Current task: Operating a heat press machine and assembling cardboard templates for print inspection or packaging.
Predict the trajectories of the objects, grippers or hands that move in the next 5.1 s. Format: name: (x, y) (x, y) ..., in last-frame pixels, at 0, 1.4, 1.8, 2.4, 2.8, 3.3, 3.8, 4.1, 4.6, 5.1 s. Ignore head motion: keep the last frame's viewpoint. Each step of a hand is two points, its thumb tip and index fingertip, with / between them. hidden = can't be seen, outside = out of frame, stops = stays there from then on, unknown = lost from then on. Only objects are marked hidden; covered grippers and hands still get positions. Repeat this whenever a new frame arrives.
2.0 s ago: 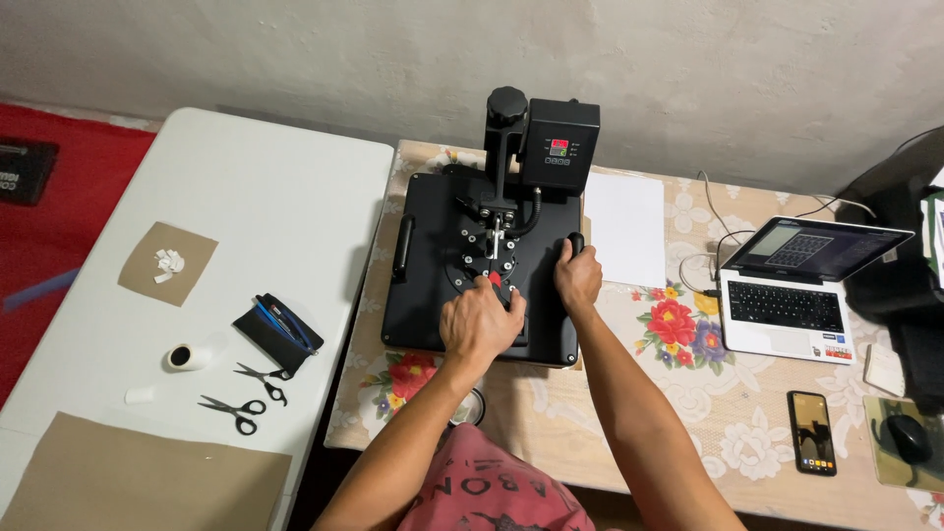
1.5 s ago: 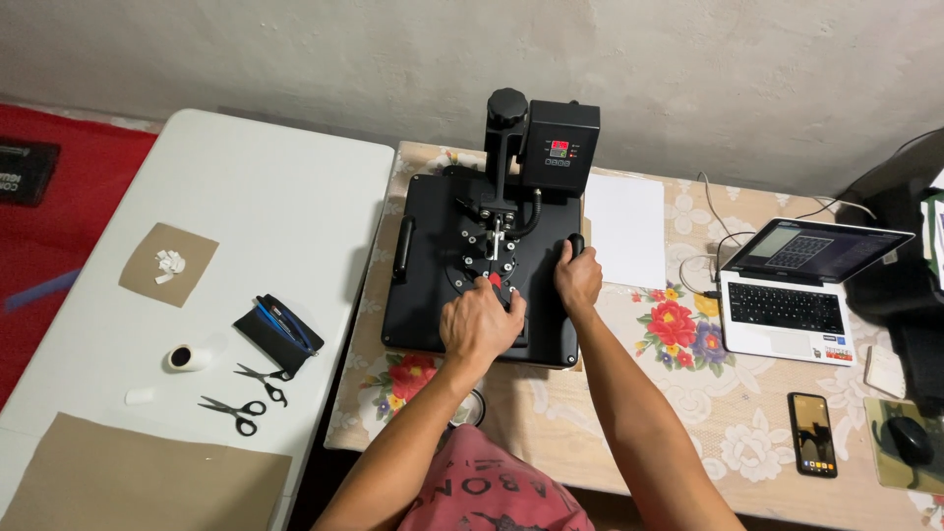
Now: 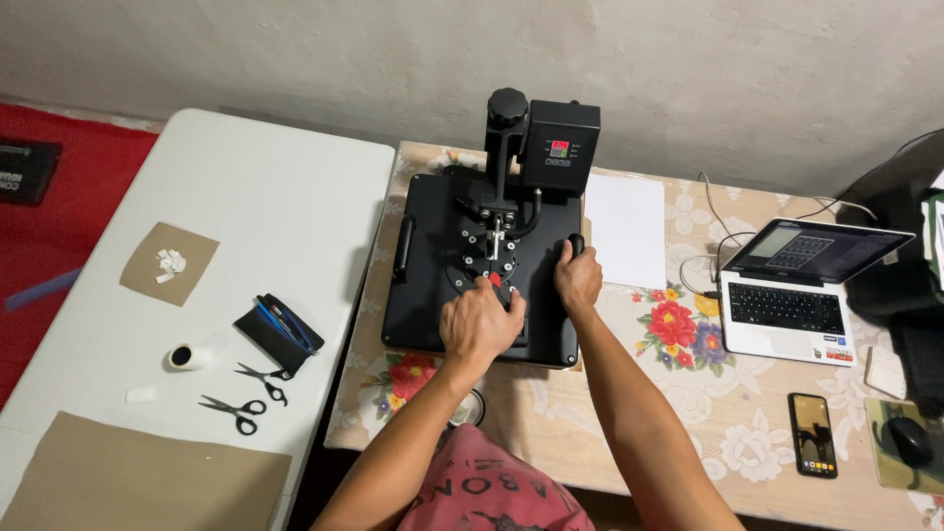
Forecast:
black swing-away heat press: (487, 260) (486, 259) (486, 261) (487, 257) (487, 257) (490, 259) (488, 256) (486, 256) (444, 247) (406, 201)
left hand: (517, 295)/(480, 287) (517, 293)/(483, 288) (526, 283)/(489, 288) (538, 285)/(525, 295) (551, 188)/(536, 193) (542, 124)/(534, 124) (573, 113)/(539, 89) (437, 172)/(410, 167) (477, 329)/(460, 301) (425, 279)/(417, 268)
right hand: (568, 241)/(578, 258) (568, 240)/(578, 257) (568, 242)/(579, 258) (568, 241)/(579, 258) (570, 241)/(580, 256) (574, 241)/(583, 257) (571, 245)/(582, 259) (574, 263)/(583, 266) (507, 288)/(518, 294) (434, 317)/(439, 291)

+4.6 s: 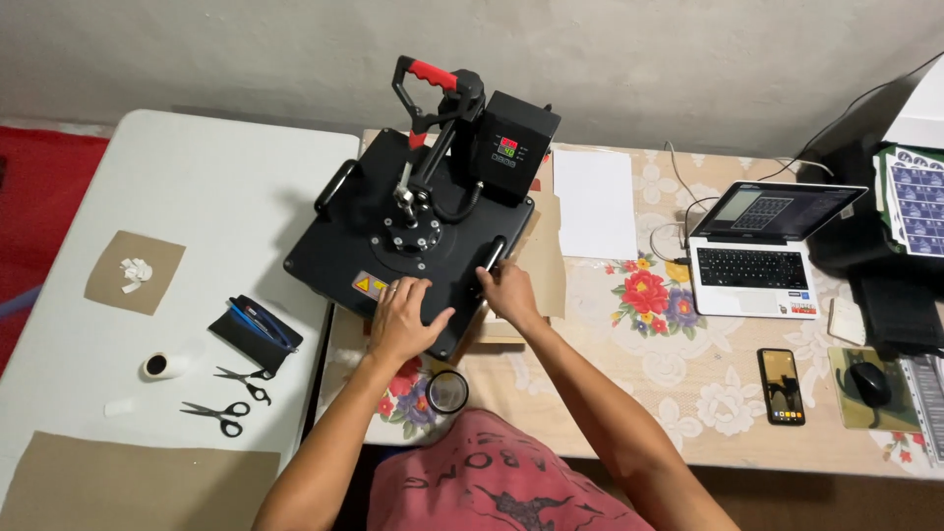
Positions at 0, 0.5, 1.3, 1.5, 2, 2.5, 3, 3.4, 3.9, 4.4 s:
black swing-away heat press: (411, 233) (368, 190) (361, 149) (359, 148) (355, 157) stops
tan cardboard cover sheet: (543, 263) (543, 263) (543, 263) (543, 263) (594, 301) (625, 335) stops
tan cardboard cover sheet: hidden (421, 286) (421, 286) (421, 286) (421, 286) (421, 286) (423, 290) (438, 310) (442, 325) (433, 333)
board with taped blue Superman print: hidden (473, 281) (473, 281) (473, 281) (473, 281) (477, 276) (482, 276) (496, 312) (496, 331) (498, 331)
left hand: (449, 312)/(430, 285) (395, 267)/(385, 256) (335, 214)/(312, 208) (333, 216)/(312, 212) (405, 338)/(390, 339) (397, 330)/(378, 341) (406, 337)/(402, 338) (430, 388)/(424, 390) (397, 383)/(388, 381) (382, 374)/(380, 367)
right hand: (477, 269)/(489, 275) (405, 304)/(410, 278) (574, 318)/(582, 326) (579, 299)/(575, 326) (640, 348)/(641, 346) (642, 373)/(651, 371) (532, 336)/(534, 334) (560, 383)/(566, 379) (564, 412)/(569, 401) (555, 411)/(561, 406)

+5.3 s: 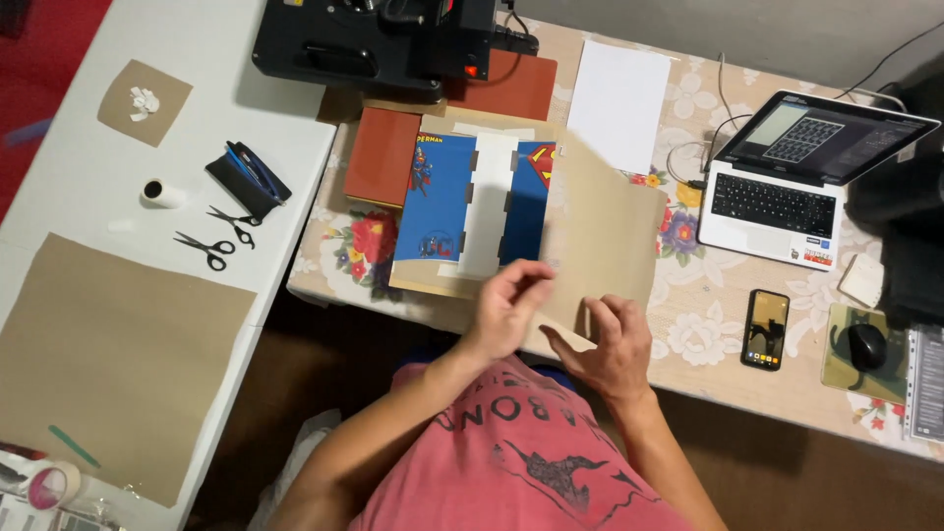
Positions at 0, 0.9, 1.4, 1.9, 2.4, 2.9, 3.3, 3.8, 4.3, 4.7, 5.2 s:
tan cardboard cover sheet: (602, 243) (669, 329) (660, 328) stops
left hand: (552, 282)/(554, 271) (455, 297)/(439, 282) (455, 285)/(439, 272) (444, 278)/(441, 280) (453, 275)/(449, 278) (454, 274)/(448, 264) (463, 273)/(463, 261) (470, 246)/(467, 236) (485, 234)/(488, 226) (481, 231)/(482, 223) (444, 259)/(444, 258)
right hand: (552, 326)/(591, 297) (598, 362)/(610, 349) (515, 292)/(525, 278) (521, 302)/(530, 289) (531, 304)/(540, 291) (482, 310)/(474, 284) (451, 322)/(458, 281) (448, 322)/(459, 282) (454, 320)/(467, 284) (453, 319)/(466, 284) (470, 307)/(480, 291)

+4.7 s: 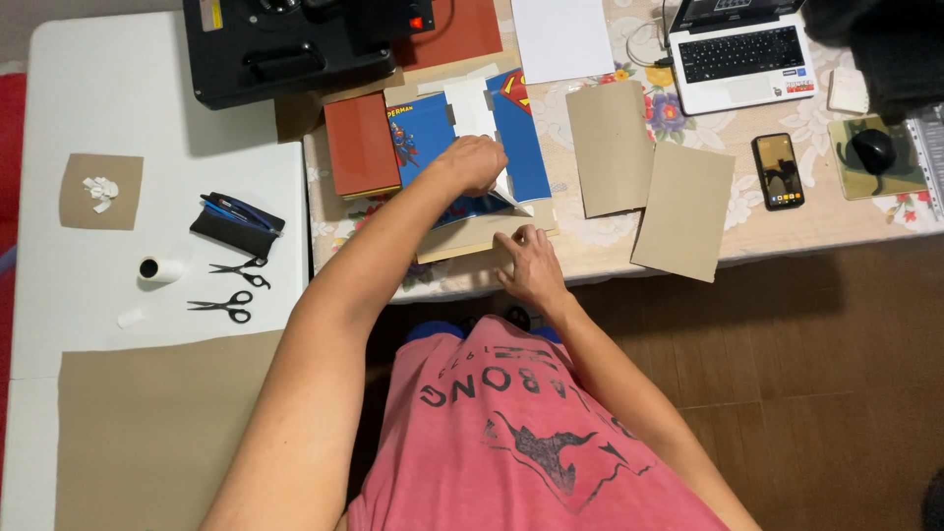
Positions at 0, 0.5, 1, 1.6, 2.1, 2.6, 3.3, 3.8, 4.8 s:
board with taped blue Superman print: (468, 153) (467, 154) (467, 159) (467, 157) (470, 158) (473, 153) (473, 159) (465, 150) (452, 134)
left hand: (490, 183)/(487, 175) (466, 222)/(465, 223) (467, 253)/(471, 235) (472, 270)/(467, 236) (473, 254)/(476, 229) (465, 258)/(452, 235) (422, 267)/(424, 267) (419, 261)/(422, 264) (356, 124)/(354, 116)
right hand: (497, 274)/(497, 237) (509, 256)/(514, 237) (492, 265)/(492, 224) (489, 260)/(471, 235) (501, 250)/(476, 229) (543, 243)/(550, 207) (537, 229)/(546, 252) (536, 221)/(540, 243) (528, 212)/(531, 236)

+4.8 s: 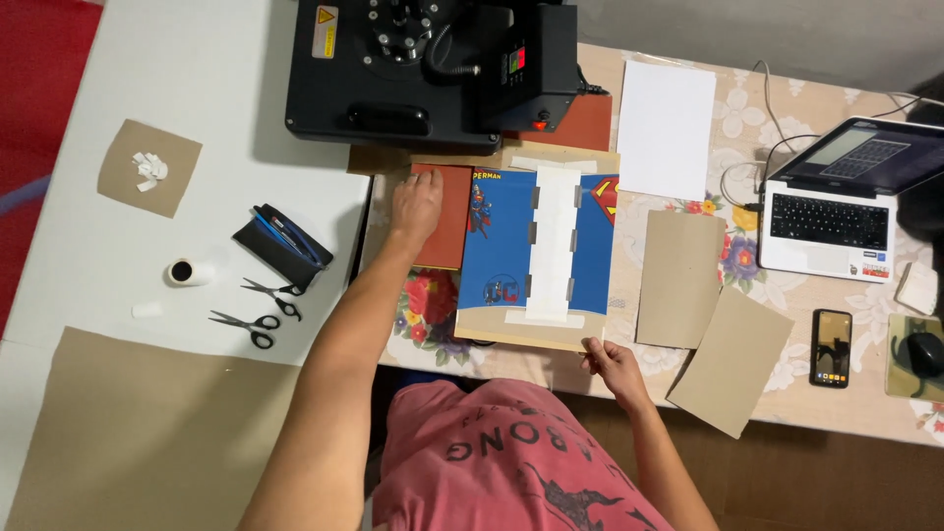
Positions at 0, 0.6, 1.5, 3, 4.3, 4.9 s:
tan cardboard cover sheet: (680, 279) (680, 279) (680, 279) (722, 265) (552, 259) (623, 259)
board with taped blue Superman print: (541, 245) (541, 244) (542, 243) (513, 233) (513, 233) (536, 245)
glossy brown Teflon sheet: (398, 158) (410, 160) (407, 181) (381, 207) stops
left hand: (436, 185)/(437, 176) (447, 167)/(450, 156) (409, 218)/(410, 214) (622, 338)/(603, 311) (509, 276)/(507, 245) (514, 354)/(501, 349)
right hand: (588, 333)/(582, 356) (588, 334)/(582, 356) (587, 332)/(580, 355) (697, 332)/(696, 341) (595, 320)/(621, 291) (652, 280)/(678, 259)

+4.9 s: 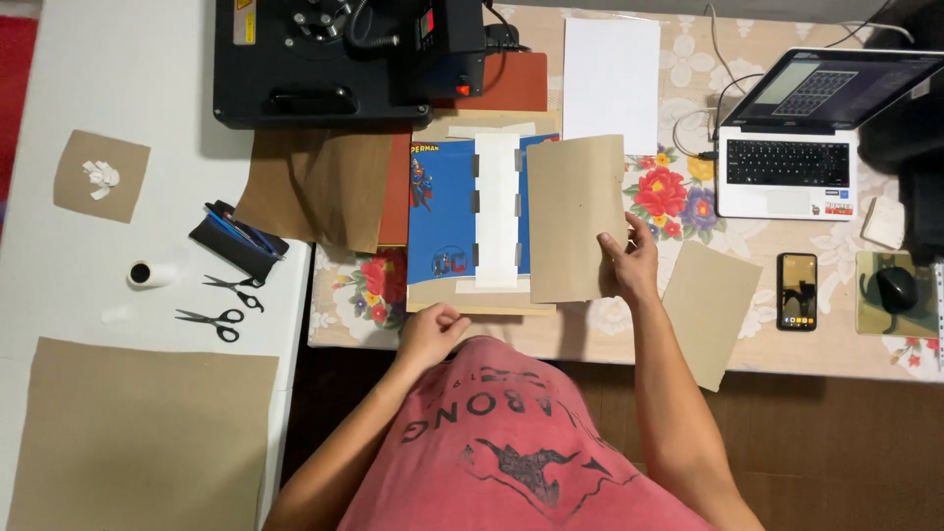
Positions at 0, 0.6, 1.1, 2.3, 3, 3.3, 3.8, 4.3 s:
tan cardboard cover sheet: (575, 218) (566, 202) (568, 205) (565, 205) (562, 204) (560, 205) (551, 203) (549, 192)
left hand: (469, 323)/(459, 319) (444, 313)/(439, 321) (437, 304)/(437, 315) (447, 305)/(442, 315) (448, 304)/(441, 313) (439, 299)/(435, 299) (430, 300)/(429, 300) (419, 287)/(419, 291)
right hand: (603, 237)/(629, 213) (594, 219)/(616, 200) (592, 223)/(613, 204) (583, 227)/(608, 208) (581, 227)/(612, 210) (576, 228)/(604, 211) (565, 225)/(597, 206) (563, 214)/(596, 196)

